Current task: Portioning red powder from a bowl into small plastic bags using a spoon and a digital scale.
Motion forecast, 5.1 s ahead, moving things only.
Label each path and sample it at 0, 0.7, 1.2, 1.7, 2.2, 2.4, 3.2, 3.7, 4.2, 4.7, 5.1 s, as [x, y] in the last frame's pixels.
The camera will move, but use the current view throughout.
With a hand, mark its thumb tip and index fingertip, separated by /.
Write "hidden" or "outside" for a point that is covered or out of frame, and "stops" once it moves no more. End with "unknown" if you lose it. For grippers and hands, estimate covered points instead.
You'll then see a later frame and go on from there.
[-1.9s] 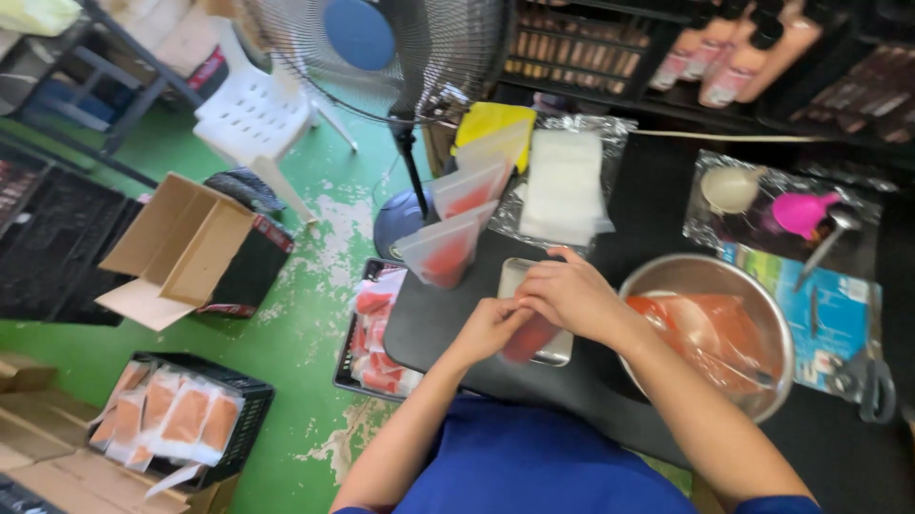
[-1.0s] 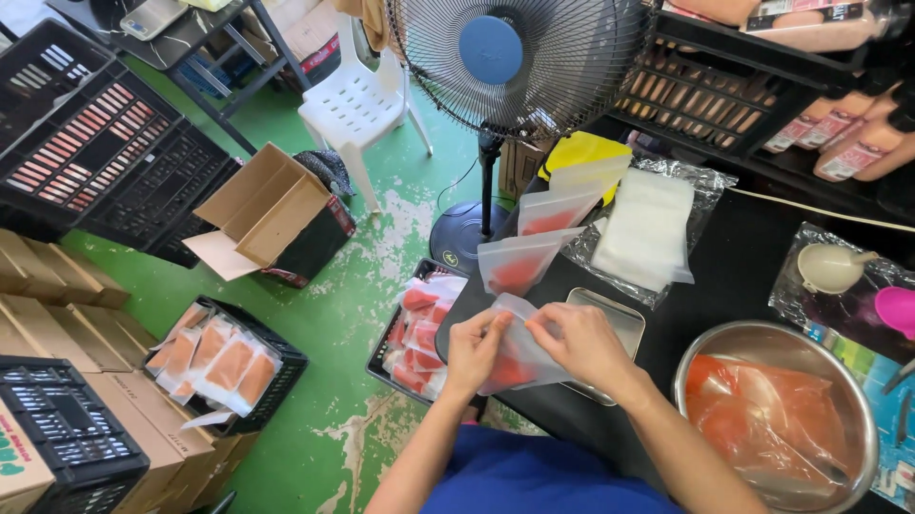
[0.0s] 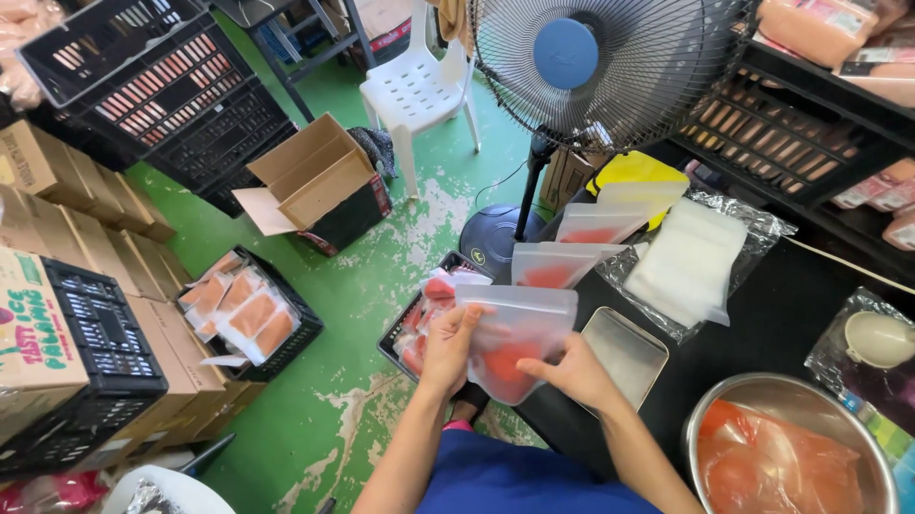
frosted zip pouch of red powder: [512, 343] [500, 343] [505, 336] [526, 335] [505, 336] [506, 332] [513, 297] stops
frosted zip pouch: hidden hidden hidden hidden hidden hidden [704, 263] [693, 278] [804, 388] [773, 360] [779, 360]
left hand: [484, 301]/[498, 309] [467, 299]/[487, 296] [513, 379]/[518, 340] [526, 365]/[520, 364] [502, 325]/[507, 329] [494, 321]/[498, 322] [673, 337]/[669, 332] [679, 296]/[686, 300] [749, 425]/[755, 413] [748, 391]/[760, 395] [763, 365]/[760, 360]
right hand: [518, 364]/[520, 347] [499, 413]/[494, 376] [503, 401]/[510, 397] [521, 376]/[523, 366] [498, 384]/[506, 372] [514, 358]/[523, 359] [583, 373]/[569, 396] [678, 442]/[663, 445] [771, 413]/[744, 398] [746, 377]/[733, 386] [747, 371]/[741, 370]

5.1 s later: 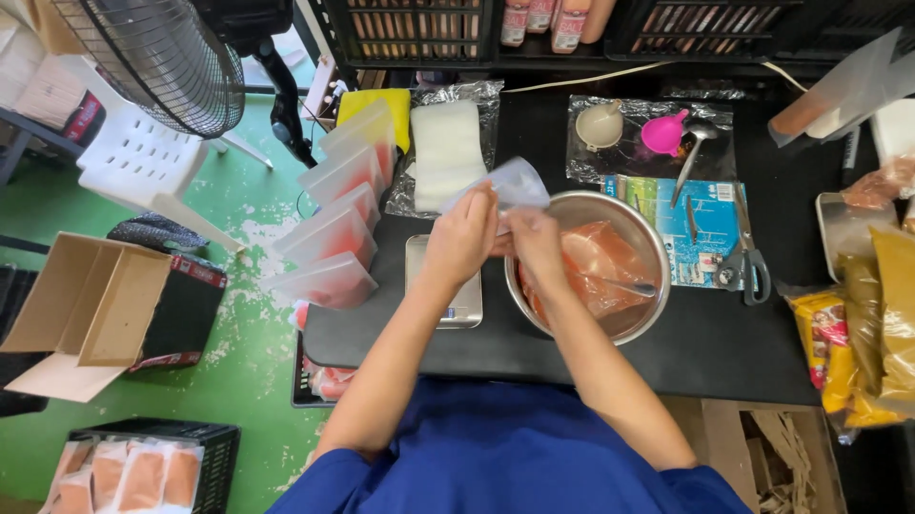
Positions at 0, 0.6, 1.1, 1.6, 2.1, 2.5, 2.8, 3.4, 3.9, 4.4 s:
frosted zip pouch: [503, 193] [512, 221] [513, 233] [520, 248] [505, 244] [510, 256] [505, 286] [478, 305] [495, 278] [442, 271]
clear plastic funnel: [580, 262] [580, 262] [580, 262] [580, 262] [580, 262] [580, 262] [580, 262] [580, 262] [595, 281] [442, 246]
left hand: [494, 204]/[490, 202] [507, 226]/[503, 221] [439, 212]/[445, 201] [456, 246]/[467, 220] [454, 227]/[450, 224] [429, 231]/[437, 234] [439, 258]/[418, 249] [475, 307]/[489, 287] [500, 318]/[492, 239] [469, 283]/[412, 219]
right hand: [504, 214]/[502, 216] [502, 248]/[498, 246] [554, 274]/[556, 226] [560, 283]/[563, 232] [534, 282]/[544, 233] [547, 287]/[554, 243] [530, 317]/[535, 281] [562, 307]/[583, 284] [627, 290]/[644, 259] [630, 281]/[642, 273]

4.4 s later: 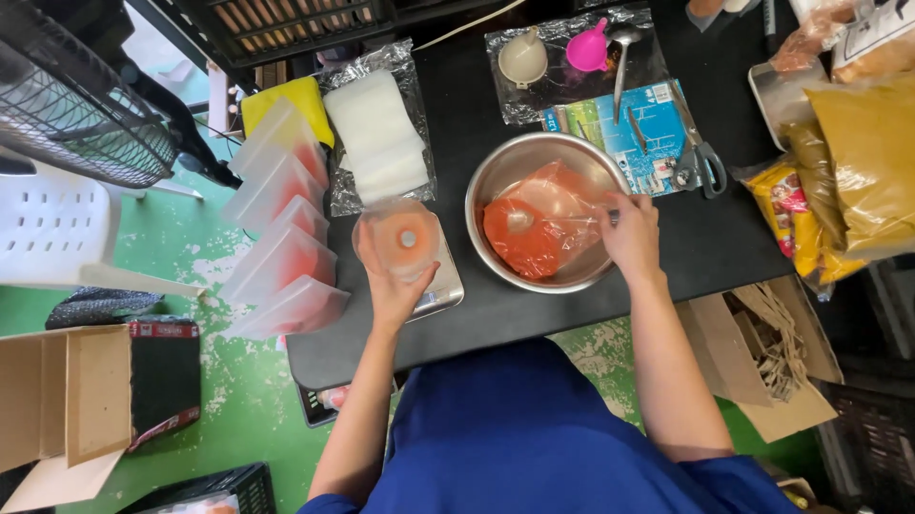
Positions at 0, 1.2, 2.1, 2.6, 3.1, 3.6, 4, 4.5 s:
metal spoon: [589, 214] [711, 186] [568, 232] stops
large clear bag of red powder: [540, 224] [570, 219] [604, 200] [595, 180] [591, 185] [606, 187] [711, 182] [626, 112]
left hand: [439, 265]/[358, 217] [537, 174]/[537, 174] [575, 143]/[582, 137] [493, 124]/[502, 118] [515, 127]/[524, 124] [511, 129]/[520, 125] [712, 129]/[716, 128] [529, 226]/[509, 152]
right hand: [596, 211]/[606, 199] [791, 218]/[777, 211] [610, 191]/[583, 166] [632, 194]/[642, 172] [655, 197]/[653, 198] [690, 187]/[691, 199] [733, 223]/[693, 166] [607, 196]/[601, 157]

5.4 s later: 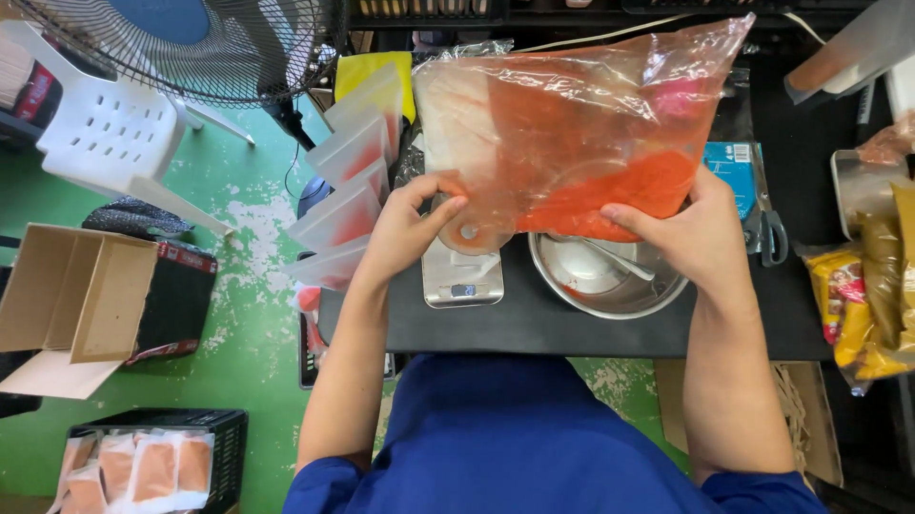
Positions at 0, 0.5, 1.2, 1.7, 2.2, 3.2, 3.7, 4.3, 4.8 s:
large clear bag of red powder: [583, 137] [557, 147] [541, 158] [535, 155] [528, 162] [497, 162] [490, 155] [486, 155] [474, 167]
left hand: [467, 200]/[466, 198] [453, 206]/[453, 210] [454, 215]/[450, 217] [451, 216]/[445, 224] [448, 216]/[442, 222] [434, 194]/[448, 192] [429, 192]/[440, 184] stops
right hand: [605, 213]/[638, 163] [599, 218]/[633, 167] [596, 223]/[637, 181] [602, 212]/[631, 181] [598, 215]/[624, 178] [610, 215]/[618, 173] [637, 183]/[644, 172] [646, 164]/[645, 173] [599, 201]/[603, 191]

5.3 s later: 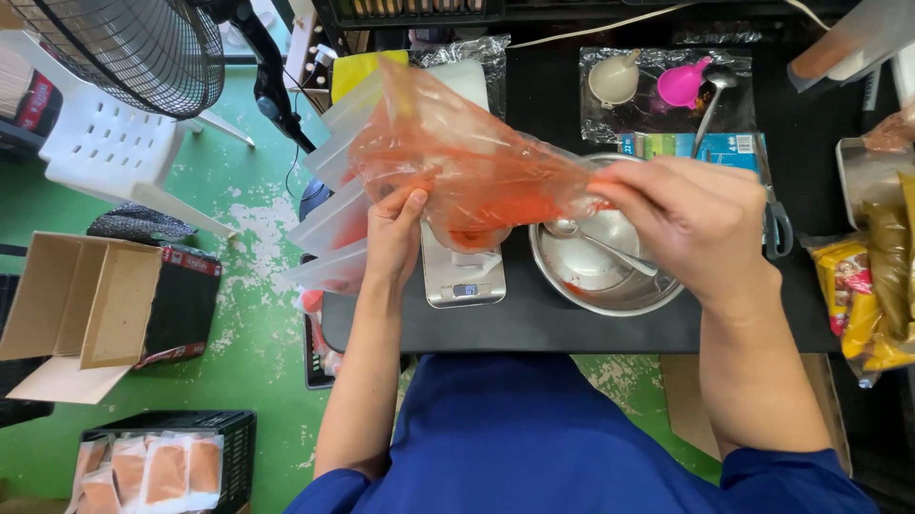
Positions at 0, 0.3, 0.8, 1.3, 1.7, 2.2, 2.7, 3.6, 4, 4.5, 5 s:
large clear bag of red powder: [465, 160] [460, 163] [457, 138] [466, 135] [478, 154] [542, 94] [612, 130] [631, 179] [617, 203] [644, 213] [810, 170]
left hand: [423, 192]/[434, 185] [425, 194]/[434, 191] [417, 189]/[426, 177] [419, 193]/[431, 181] [425, 195]/[428, 187] [454, 182]/[370, 118] [648, 231]/[597, 86] [638, 248]/[645, 221] [643, 260]/[609, 161] [647, 224]/[641, 218] [797, 177]/[795, 176]
right hand: [592, 182]/[607, 178] [583, 199]/[607, 194] [607, 181]/[605, 182] [546, 249]/[583, 122] [537, 191]/[544, 200] [569, 175]/[566, 164] [605, 205]/[610, 207] [630, 214]/[629, 201] [616, 234]/[609, 218] [676, 224]/[681, 211] [842, 164]/[849, 173]

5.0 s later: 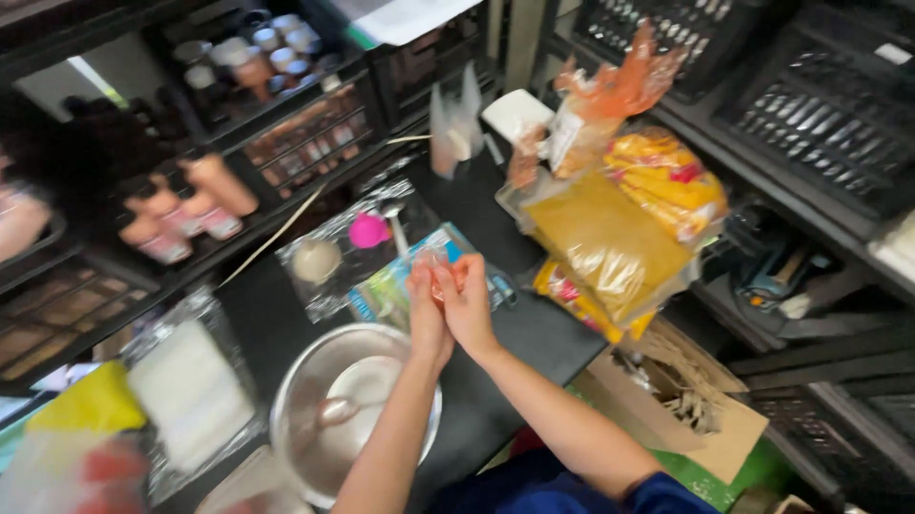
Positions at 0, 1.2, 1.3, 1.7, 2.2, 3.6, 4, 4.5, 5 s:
large clear bag of red powder: [442, 274] [584, 98] [582, 100] [575, 121] [598, 106] hidden hidden hidden hidden
orange-stained bag with white label: [600, 111] [610, 98] [608, 99] [598, 110] [610, 104] [638, 61] [638, 61] [641, 56] [647, 55]
yellow and red printed packet: [665, 178] [665, 178] [665, 178] [665, 178] [665, 178] [731, 149] [700, 161] [718, 91] [718, 91]
small clear bag with orange residue: [526, 157] [526, 157] [526, 157] [526, 157] [526, 157] [526, 157] [514, 170] [509, 189] [520, 166]
left hand: [448, 275]/[450, 273] [590, 107]/[575, 127] [590, 109]/[580, 115] [591, 119]/[588, 131] [604, 115]/[598, 115] [703, 93]/[701, 91] [581, 137]/[576, 138] [500, 162]/[468, 183] [508, 162]/[480, 171]
right hand: [443, 269]/[453, 270] [598, 98]/[596, 94] [592, 102]/[592, 103] [582, 123]/[585, 119] [590, 130]/[586, 123] [724, 133]/[715, 130] [693, 134]/[707, 134] [675, 41]/outside [622, 102]/[633, 75]

